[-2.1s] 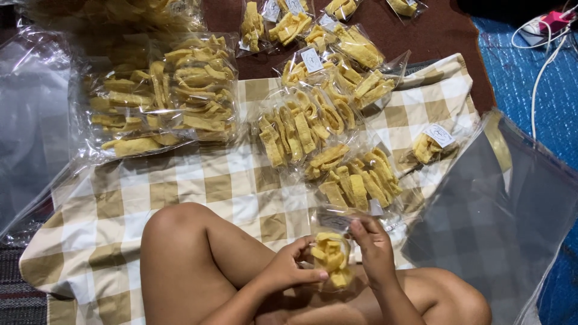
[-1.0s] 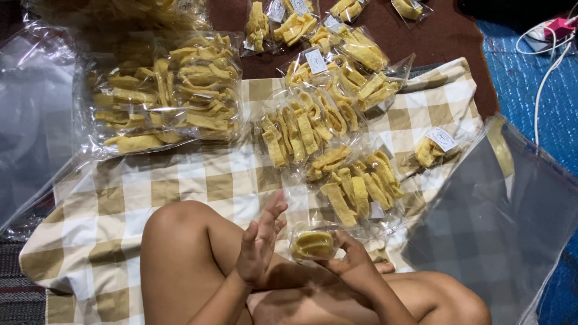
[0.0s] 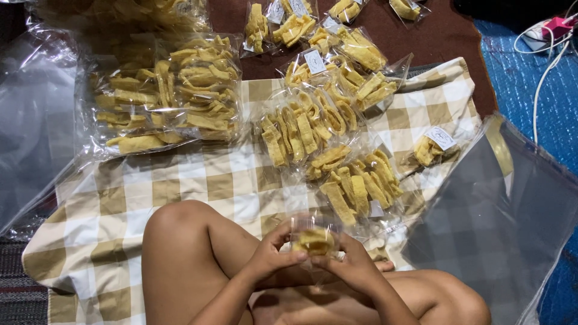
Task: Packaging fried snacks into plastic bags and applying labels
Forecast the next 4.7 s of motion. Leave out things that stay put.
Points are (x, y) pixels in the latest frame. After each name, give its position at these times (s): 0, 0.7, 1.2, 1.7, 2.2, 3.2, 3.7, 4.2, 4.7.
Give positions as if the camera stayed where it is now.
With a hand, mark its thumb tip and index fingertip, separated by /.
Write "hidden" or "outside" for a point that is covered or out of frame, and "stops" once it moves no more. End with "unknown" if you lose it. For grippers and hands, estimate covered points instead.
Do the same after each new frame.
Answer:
small labeled snack packet: (313, 241) (315, 232) (319, 239) (386, 209) (398, 229) (375, 278) (328, 221) (319, 211) (326, 205)
left hand: (304, 256)/(303, 225) (308, 246)/(303, 222) (306, 240)/(308, 222) (332, 280)/(336, 255) (329, 260)/(324, 256) (328, 264)/(336, 246) (332, 267)/(334, 258) (310, 236)/(317, 230) (309, 233)/(314, 225)
right hand: (313, 259)/(315, 232) (341, 248)/(342, 233) (324, 250)/(335, 208) (393, 215)/(423, 188) (415, 234)/(416, 194) (380, 274)/(366, 252) (333, 238)/(339, 201) (319, 231)/(308, 202) (316, 219)/(321, 189)

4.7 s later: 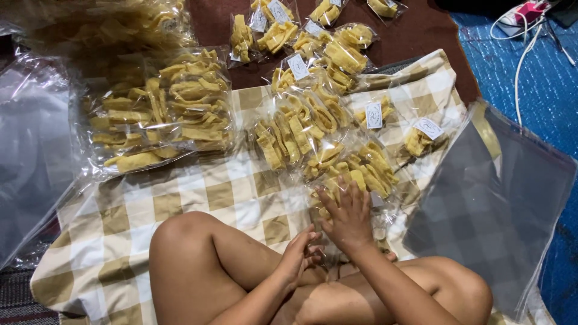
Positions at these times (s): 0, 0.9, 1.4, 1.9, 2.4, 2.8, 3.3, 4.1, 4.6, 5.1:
small labeled snack packet: (422, 136) (422, 136) (422, 136) (422, 136) (422, 136) (422, 136) (431, 152) (307, 225) (315, 224) (464, 190)
left hand: (311, 232)/(316, 224) (306, 228)/(317, 229) (305, 228)/(316, 228) (305, 229)/(314, 227) (305, 227)/(315, 225) (305, 227)/(314, 225) (309, 232)/(292, 222) (318, 245)/(306, 219) (310, 233)/(310, 225) (286, 219)/(296, 213)
right hand: (317, 219)/(318, 188) (325, 228)/(312, 198) (349, 278)/(348, 252) (434, 161)/(431, 159) (427, 163)/(421, 168) (427, 166)/(424, 169) (455, 169)/(451, 167) (322, 238)/(322, 214) (319, 236)/(320, 216) (464, 199)/(449, 198)

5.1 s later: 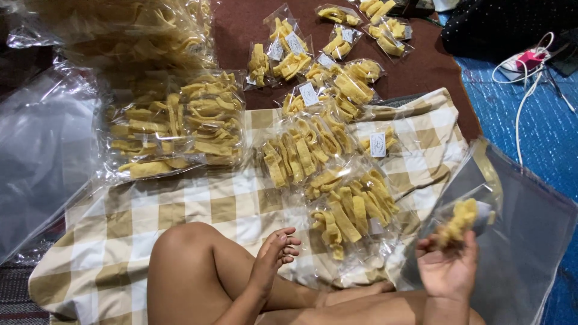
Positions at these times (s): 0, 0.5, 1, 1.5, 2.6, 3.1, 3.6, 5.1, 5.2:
small labeled snack packet: (459, 223) (297, 246) (307, 242) (315, 243) (310, 244) (308, 243) (311, 235) (313, 241) (313, 240)
left hand: (284, 237)/(294, 232) (296, 251)/(291, 235) (298, 251)/(297, 232) (301, 252)/(303, 234) (303, 250)/(303, 240) (302, 249)/(303, 237) (304, 254)/(303, 236) (300, 248)/(301, 236) (297, 246)/(302, 240)
right hand: (459, 232)/(445, 229) (314, 260)/(313, 244) (313, 262)/(317, 242) (317, 258)/(323, 234) (314, 260)/(319, 236) (314, 258)/(318, 237) (319, 251)/(323, 230) (320, 254)/(323, 233) (317, 257)/(322, 233)

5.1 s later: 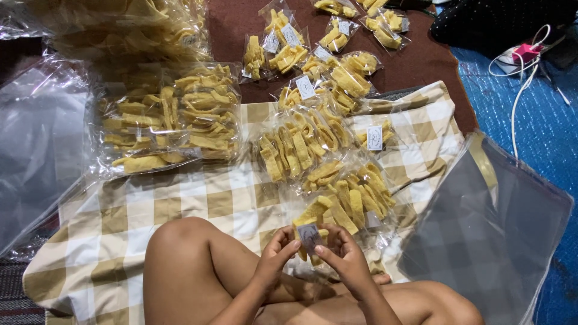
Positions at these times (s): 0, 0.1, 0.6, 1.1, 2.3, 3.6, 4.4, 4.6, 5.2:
small labeled snack packet: (310, 234) (310, 233) (306, 230) (314, 225) (313, 225) (286, 239) (279, 239) stops
left hand: (297, 241)/(298, 229) (294, 239)/(299, 233) (300, 244)/(302, 233) (310, 254)/(305, 232) (309, 253)/(306, 232) (303, 252)/(272, 210) (291, 243)/(282, 224) stops
right hand: (317, 247)/(320, 226) (314, 250)/(319, 226) (312, 250)/(316, 227) (318, 242)/(321, 222) (316, 241)/(319, 221) (304, 256)/(303, 230) (326, 240)/(343, 258) (325, 242)/(343, 259) (322, 246)/(324, 245)

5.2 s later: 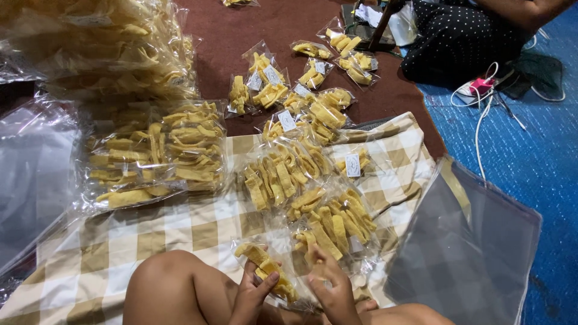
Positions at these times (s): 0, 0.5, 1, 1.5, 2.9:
small labeled snack packet: (266, 271) (276, 263) (304, 271) (371, 252) (293, 271)
left hand: (276, 273)/(267, 253) (273, 276)/(267, 252) (305, 302)/(301, 283) (311, 306)/(317, 288) (288, 275)/(276, 267)
right hand: (308, 275)/(309, 274) (295, 284)/(297, 256) (326, 273)/(321, 256) (380, 260)/(388, 233) (298, 292)/(295, 258)

